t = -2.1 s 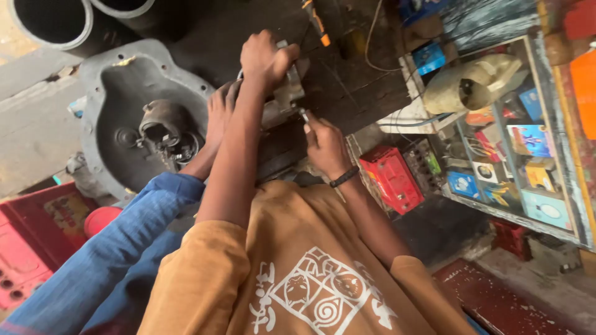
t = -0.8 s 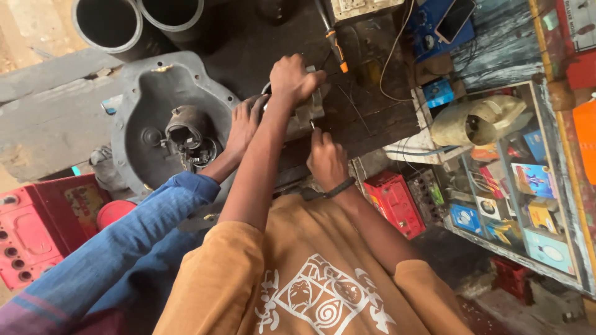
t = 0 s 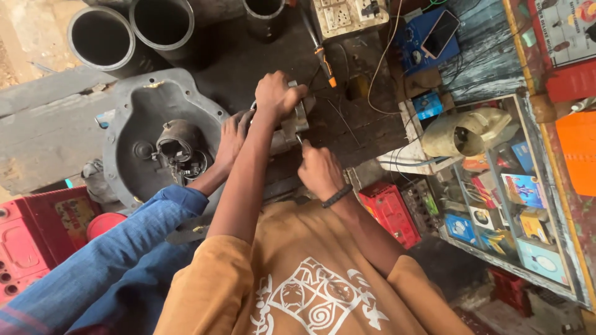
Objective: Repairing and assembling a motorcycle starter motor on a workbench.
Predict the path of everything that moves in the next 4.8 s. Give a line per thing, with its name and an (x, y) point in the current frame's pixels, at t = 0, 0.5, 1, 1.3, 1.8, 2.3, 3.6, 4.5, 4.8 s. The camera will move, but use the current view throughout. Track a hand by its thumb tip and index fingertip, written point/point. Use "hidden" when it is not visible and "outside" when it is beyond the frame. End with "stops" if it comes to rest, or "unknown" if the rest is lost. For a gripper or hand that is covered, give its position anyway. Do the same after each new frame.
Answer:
small steel wrench: (301, 141) (306, 146) (310, 154) (303, 148) (298, 144) (310, 156) (296, 139) (301, 144) (296, 137)
right hand: (308, 158)/(306, 146) (308, 168)/(312, 152) (319, 170)/(314, 152) (312, 163)/(307, 147) (304, 162)/(304, 156) (312, 169)/(315, 155) (302, 154)/(304, 149) (304, 157)/(305, 144) (300, 153)/(302, 151)

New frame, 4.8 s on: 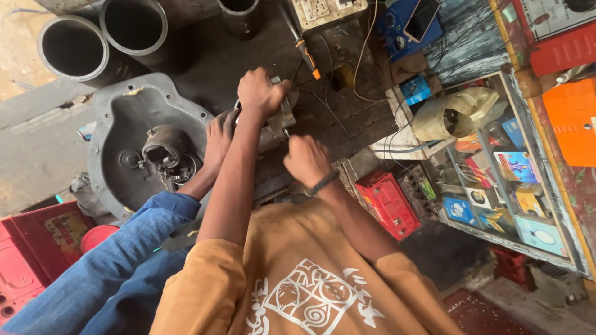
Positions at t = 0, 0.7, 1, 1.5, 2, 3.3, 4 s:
small steel wrench: (288, 136) (289, 142) (291, 148) (280, 131) (282, 142) (280, 132) (288, 152)
right hand: (293, 152)/(295, 150) (290, 153)/(291, 147) (294, 160)/(294, 152) (283, 148)/(286, 151) (282, 152)/(285, 149) (286, 147)/(289, 148) (289, 163)/(291, 159)

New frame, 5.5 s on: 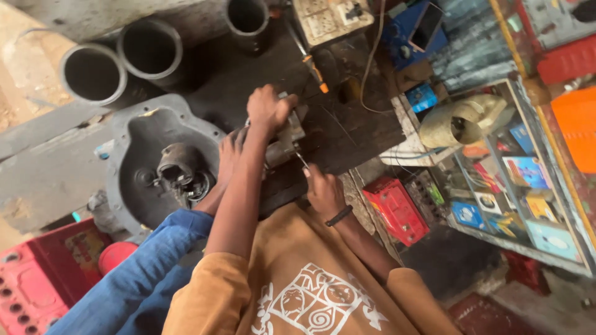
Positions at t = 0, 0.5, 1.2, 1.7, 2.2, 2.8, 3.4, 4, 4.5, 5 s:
small steel wrench: (304, 162) (299, 155) (298, 154) (299, 159) (297, 155) (293, 148) (298, 148) (299, 150) (295, 148) (295, 154)
right hand: (306, 171)/(309, 171) (304, 165)/(306, 167) (298, 164)/(303, 164) (300, 169)/(304, 172) (301, 167)/(304, 167) (299, 160)/(301, 161) (303, 163)/(303, 163) (302, 157)/(305, 160) (300, 161)/(300, 159) (296, 166)/(300, 164)

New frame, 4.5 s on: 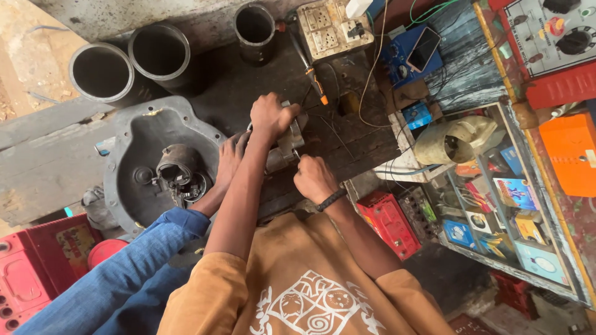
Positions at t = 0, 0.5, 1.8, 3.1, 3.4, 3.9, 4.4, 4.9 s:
small steel wrench: (298, 156) (299, 163) (306, 151) (302, 149) (307, 149) (311, 153) (310, 147) (314, 146)
right hand: (303, 169)/(303, 167) (299, 175)/(303, 172) (290, 156)/(294, 160) (287, 155)/(297, 160) (288, 156)/(293, 163) (293, 158)/(294, 157) (292, 154)/(296, 159) (293, 154)/(306, 151)

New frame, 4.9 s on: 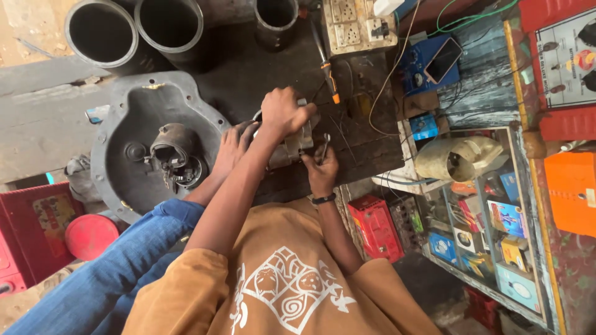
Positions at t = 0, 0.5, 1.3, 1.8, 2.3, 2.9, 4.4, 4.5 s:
grey metal starter motor: (295, 139) (296, 141) (297, 141) (299, 139) (297, 142) (293, 145) (283, 157) (280, 159)
small steel wrench: (325, 149) (323, 149) (322, 147) (318, 145) (302, 193) hidden (303, 117) (302, 125)
left hand: (313, 107)/(301, 104) (312, 110)/(297, 109) (314, 111)/(304, 107) (316, 109)/(305, 104) (316, 110)/(301, 110) (316, 109)/(302, 111) (276, 171)/(276, 158) (269, 167)/(273, 158)
right hand: (302, 154)/(315, 153) (301, 156)/(315, 155) (301, 157)/(311, 145) (307, 152)/(307, 154) (293, 195)/(294, 196) (250, 201)/(233, 195) (296, 127)/(293, 139) (294, 131)/(290, 144)

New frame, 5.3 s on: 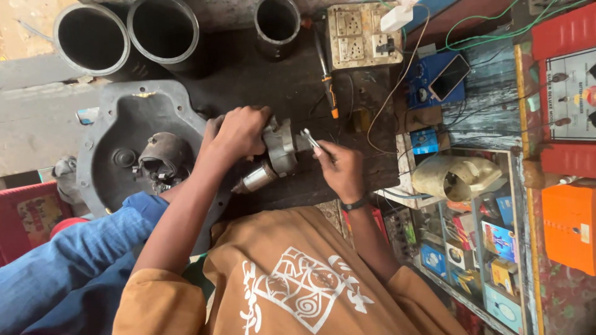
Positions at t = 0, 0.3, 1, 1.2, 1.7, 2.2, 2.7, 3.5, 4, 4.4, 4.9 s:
grey metal starter motor: (274, 154) (286, 156) (295, 152) (295, 147) (301, 153) (303, 152) (296, 137) (312, 171) (313, 162) (317, 163) (319, 171)
small steel wrench: (313, 141) (332, 131) (332, 142) (332, 146) (332, 156) (334, 160) (340, 151) (358, 194) (365, 181) (366, 180) (363, 167)
left hand: (257, 140)/(264, 121) (269, 143)/(277, 124) (273, 137)/(280, 119) (273, 132)/(276, 111) (278, 143)/(273, 124) (287, 146)/(268, 129) (285, 155)/(275, 131) (296, 177)/(273, 144) (303, 175)/(281, 145) (305, 177)/(282, 150) (307, 178)/(283, 151)
right hand: (317, 150)/(315, 144) (336, 144)/(331, 144) (301, 172)/(288, 169) (309, 168)/(288, 166) (325, 172)/(308, 158) (305, 189)/(315, 151) (309, 178)/(313, 153) (305, 217)/(336, 202) (319, 213)/(349, 202) (321, 213)/(348, 203) (336, 208)/(331, 173)

